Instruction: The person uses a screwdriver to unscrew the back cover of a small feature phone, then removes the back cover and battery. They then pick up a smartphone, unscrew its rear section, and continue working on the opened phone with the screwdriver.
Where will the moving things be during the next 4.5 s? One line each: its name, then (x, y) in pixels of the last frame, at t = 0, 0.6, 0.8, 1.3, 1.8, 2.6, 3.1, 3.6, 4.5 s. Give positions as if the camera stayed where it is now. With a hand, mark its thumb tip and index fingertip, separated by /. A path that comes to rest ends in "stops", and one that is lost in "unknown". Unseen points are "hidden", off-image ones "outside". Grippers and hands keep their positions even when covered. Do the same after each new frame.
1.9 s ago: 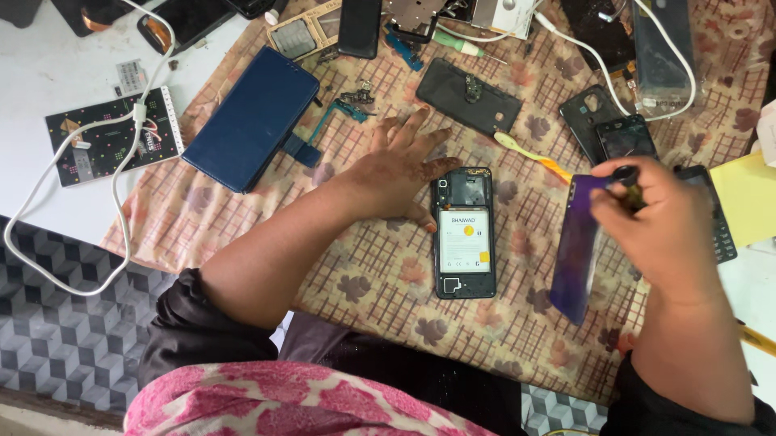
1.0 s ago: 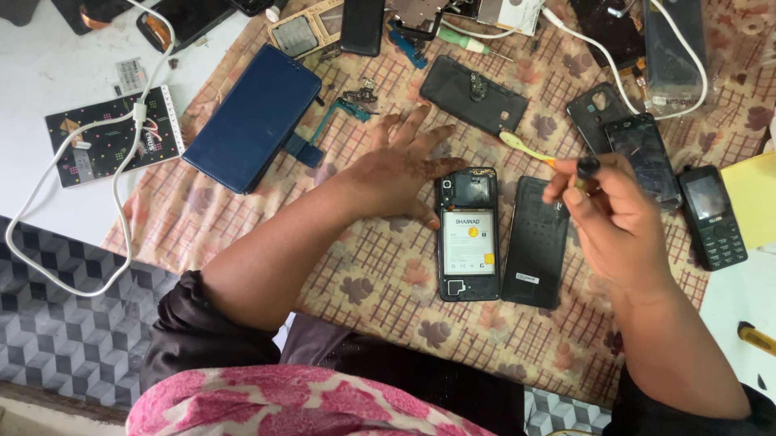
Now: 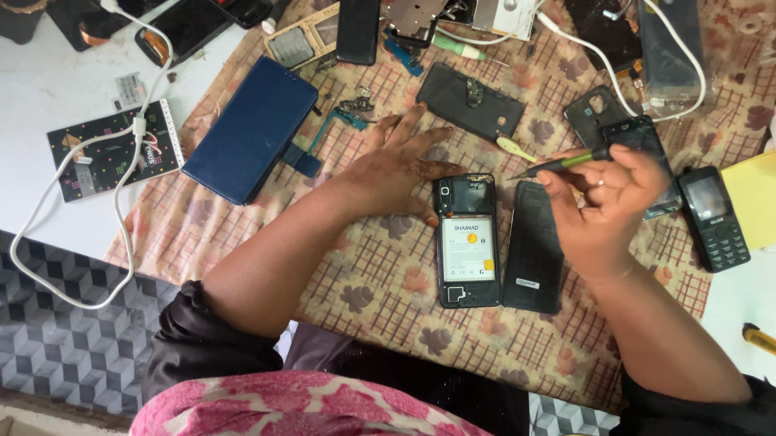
black and green precision screwdriver: (565, 162) (548, 170) (546, 172) (539, 173) (535, 173) (526, 170) (529, 168) stops
right hand: (546, 178)/(607, 155) (533, 186)/(590, 163) (530, 188)/(584, 166) (525, 189)/(577, 167) (512, 184)/(564, 166) (506, 181)/(555, 163) (515, 183)/(559, 167) (515, 178)/(554, 161) (517, 177)/(563, 161)

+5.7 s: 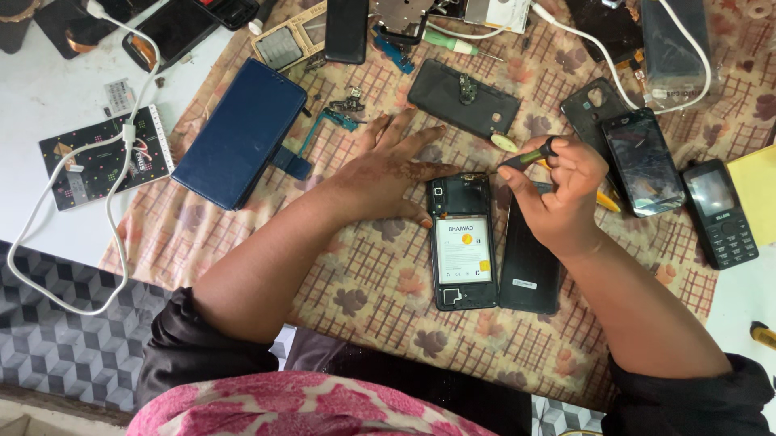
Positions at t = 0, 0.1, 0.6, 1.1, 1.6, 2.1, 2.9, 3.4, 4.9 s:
black and green precision screwdriver: (526, 157) (529, 154) (535, 154) (541, 149) (533, 151) (523, 146) (523, 156) (515, 159) (513, 151)
right hand: (506, 171)/(557, 142) (513, 173)/(559, 141) (513, 175)/(562, 142) (522, 167)/(576, 133) (513, 171)/(564, 140) (506, 168)/(552, 128) (504, 174)/(550, 140) (495, 182)/(543, 148) (494, 166)/(539, 134)

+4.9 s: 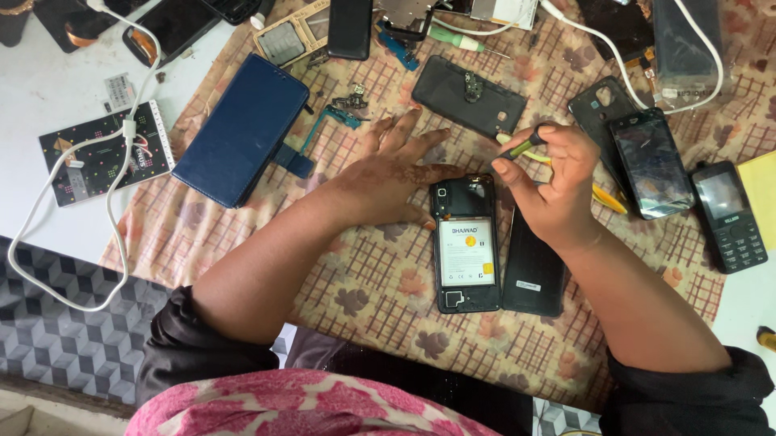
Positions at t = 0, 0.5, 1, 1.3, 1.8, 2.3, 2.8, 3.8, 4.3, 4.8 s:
black and green precision screwdriver: (518, 149) (516, 150) (512, 153) (514, 148) (511, 151) (509, 147) (499, 140) (558, 116) stops
left hand: (426, 235)/(464, 178) (426, 235)/(463, 178) (426, 236)/(460, 179) (426, 235)/(463, 178) (424, 237)/(461, 178) (446, 217)/(462, 176) (438, 185)/(447, 171) (449, 171)/(443, 171) (443, 169)/(445, 172) (440, 187)/(444, 183)
right hand: (498, 164)/(545, 133) (495, 173)/(540, 141) (494, 170)/(533, 141) (491, 168)/(536, 131) (497, 172)/(531, 131) (504, 167)/(538, 130) (484, 163)/(525, 123) (530, 132)/(606, 98) stops

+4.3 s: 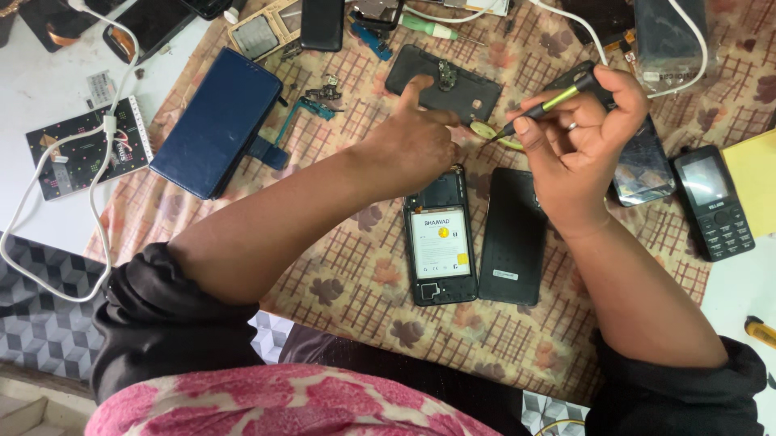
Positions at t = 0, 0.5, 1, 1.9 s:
left hand: (436, 162)/(439, 165) (432, 180)/(437, 177) (442, 183)/(440, 171) (430, 176)/(443, 160)

